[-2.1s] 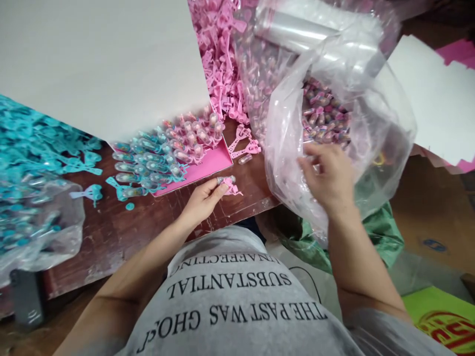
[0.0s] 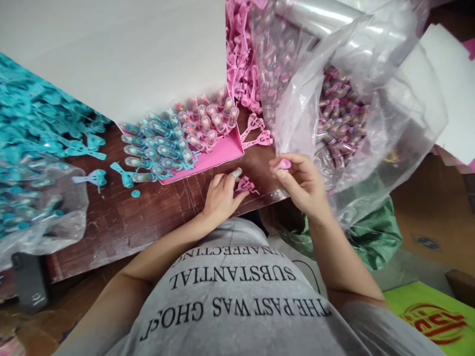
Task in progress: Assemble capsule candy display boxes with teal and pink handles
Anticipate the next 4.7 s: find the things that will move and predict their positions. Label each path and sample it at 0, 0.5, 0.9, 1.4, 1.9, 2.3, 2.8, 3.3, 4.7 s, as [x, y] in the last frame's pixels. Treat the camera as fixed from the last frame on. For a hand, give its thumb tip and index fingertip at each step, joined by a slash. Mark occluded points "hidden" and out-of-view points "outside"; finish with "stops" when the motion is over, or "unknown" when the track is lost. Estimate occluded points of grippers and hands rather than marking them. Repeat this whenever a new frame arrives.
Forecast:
pink plastic handle: [246, 185] [245, 190] [246, 190] [248, 178] [231, 184] [236, 194] [231, 190] [213, 173] [232, 177]
clear candy capsule with pink cap: [282, 165] [257, 185] [255, 184] [253, 192] [251, 184] [245, 183] [248, 179] [242, 182] [251, 190]
left hand: [248, 191]/[240, 178] [242, 190]/[246, 191] [246, 189]/[248, 191] [241, 180]/[243, 180] [230, 185]/[234, 185] [235, 192]/[236, 195] [227, 188]/[229, 179] [231, 183]/[224, 175] [248, 192]/[231, 169]
right hand: [273, 175]/[271, 159] [256, 190]/[249, 184] [255, 190]/[248, 184] [258, 181]/[256, 174] [251, 190]/[247, 180] [249, 191]/[254, 181] [249, 186]/[249, 175] [243, 188]/[243, 178] [251, 196]/[249, 186]

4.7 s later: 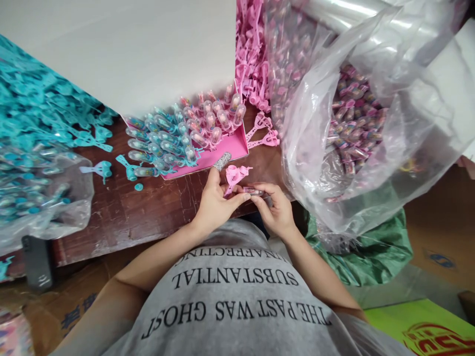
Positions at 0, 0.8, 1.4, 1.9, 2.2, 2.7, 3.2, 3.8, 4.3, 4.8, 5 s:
pink plastic handle: [235, 176] [232, 177] [244, 195] [245, 185] [244, 184] [244, 185] [239, 180] [235, 184] [232, 184] [217, 184] [222, 182]
clear candy capsule with pink cap: [253, 191] [247, 192] [252, 190] [254, 184] [255, 182] [254, 181] [257, 175] [250, 186] [247, 187] [375, 127] [386, 124]
left hand: [250, 193]/[234, 168] [245, 194]/[230, 173] [244, 195]/[246, 197] [241, 188]/[244, 186] [240, 186]/[244, 184] [240, 186]/[244, 185] [236, 180]/[237, 184] [243, 191]/[242, 184] [238, 189]/[238, 179] [223, 187]/[220, 179] [230, 185]/[226, 178]
right hand: [253, 197]/[252, 187] [249, 199]/[246, 193] [255, 198]/[247, 188] [257, 192]/[257, 181] [256, 190]/[256, 183] [256, 186]/[257, 185] [260, 172]/[265, 184] [252, 189]/[250, 186] [255, 190]/[253, 182] [361, 136]/[357, 114] [376, 132]/[366, 126]

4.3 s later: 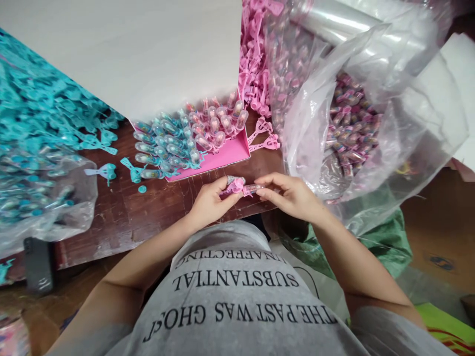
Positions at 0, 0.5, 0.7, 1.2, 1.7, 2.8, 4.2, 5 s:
pink plastic handle: [237, 186] [221, 185] [226, 184] [210, 193] [166, 209] [217, 190] [226, 193] [230, 192]
clear candy capsule with pink cap: [252, 188] [362, 134] [371, 132] [267, 178] [186, 214] [237, 196] [248, 192] [246, 197]
left hand: [242, 191]/[243, 181] [227, 189]/[223, 181] [234, 187]/[229, 180] [227, 216]/[225, 193] [176, 229]/[185, 207] [234, 198]/[233, 197] [234, 202]/[234, 193] [234, 199]/[235, 194]
right hand: [260, 191]/[258, 184] [362, 139]/[358, 119] [376, 136]/[366, 130] unknown

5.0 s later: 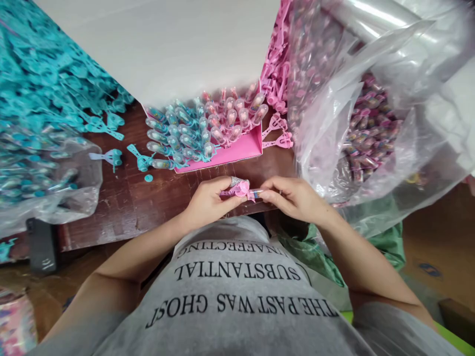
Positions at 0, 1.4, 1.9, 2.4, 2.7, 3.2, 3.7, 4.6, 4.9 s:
pink plastic handle: [240, 189] [242, 187] [247, 184] [242, 183] [236, 196] [252, 135] [250, 135] [253, 134] [254, 133]
clear candy capsule with pink cap: [257, 195] [254, 193] [254, 186] [252, 185] [254, 193] hidden hidden hidden [244, 131]
clear candy capsule with pink cap: hidden [357, 142] [256, 180] [251, 177] [253, 177] [268, 125] [260, 131] [262, 126] [263, 124]
left hand: [244, 196]/[245, 191] [243, 186]/[242, 188] [244, 187]/[248, 185] [240, 181]/[241, 185] [247, 182]/[241, 195] [227, 160]/[221, 160] [234, 136]/[229, 132] [253, 128]/[246, 136] [288, 156]/[294, 154]
right hand: [259, 194]/[261, 198] [338, 152]/[336, 138] [254, 188]/[251, 181] [250, 174]/[257, 178] [264, 191]/[247, 160] [273, 135]/[269, 131] [263, 137]/[259, 134] [254, 134]/[252, 115] [317, 149]/[318, 134]

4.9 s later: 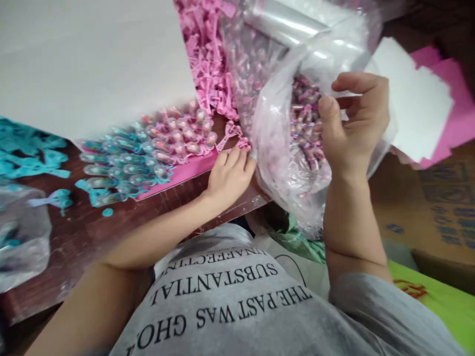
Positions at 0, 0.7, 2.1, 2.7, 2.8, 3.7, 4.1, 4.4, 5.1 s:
pink plastic handle: [243, 144] [227, 181] [224, 182] [225, 194] [224, 195] [195, 202] [188, 184] [183, 171] [185, 172]
clear candy capsule with pink cap: hidden hidden [231, 173] [226, 177] [226, 179] [206, 198] [197, 171] [171, 168] [174, 170]
clear candy capsule with pink cap: hidden hidden hidden [242, 192] [238, 195] hidden hidden hidden [190, 162]
left hand: [244, 164]/[251, 161] [222, 187]/[228, 183] [221, 184]/[220, 187] [232, 197]/[227, 197] [229, 199]/[225, 198] [198, 213]/[183, 194] [143, 213]/[129, 207] [155, 215]/[149, 214] [248, 142]/[254, 136]
right hand: [267, 154]/[266, 139] [305, 154]/[306, 149] [302, 153]/[301, 151] [244, 200]/[240, 188] [237, 201]/[235, 190] [194, 210]/[191, 197] [195, 181]/[199, 178] [182, 167]/[184, 167] [324, 156]/[324, 152]

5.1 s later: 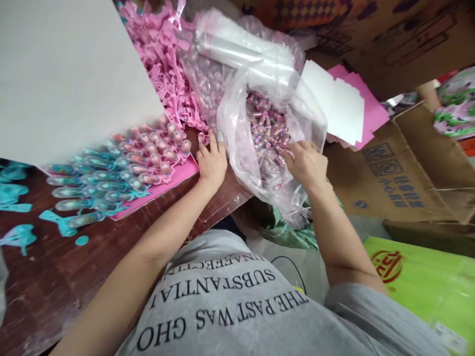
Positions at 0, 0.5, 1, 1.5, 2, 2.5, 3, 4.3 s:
pink plastic handle: [204, 139] [222, 183] [224, 195] [218, 201] [218, 202] [208, 199] [199, 199] [192, 167]
clear candy capsule with pink cap: hidden hidden [233, 186] [221, 195] [221, 198] [216, 195] [211, 187] hidden
clear candy capsule with pink cap: hidden hidden [242, 187] [232, 200] [221, 184] [225, 175] [214, 201] [186, 166]
left hand: [220, 148]/[225, 142] [217, 187]/[220, 176] [222, 194]/[211, 195] [220, 198]/[222, 202] [212, 201]/[210, 207] [208, 200]/[209, 202] [208, 205]/[205, 204] [37, 243]/[4, 226]
right hand: [283, 150]/[283, 148] [259, 154]/[258, 148] [246, 187]/[235, 185] [234, 194]/[221, 196] [220, 195]/[217, 193] [221, 186]/[214, 176] [215, 207]/[212, 202] [189, 168]/[192, 166]

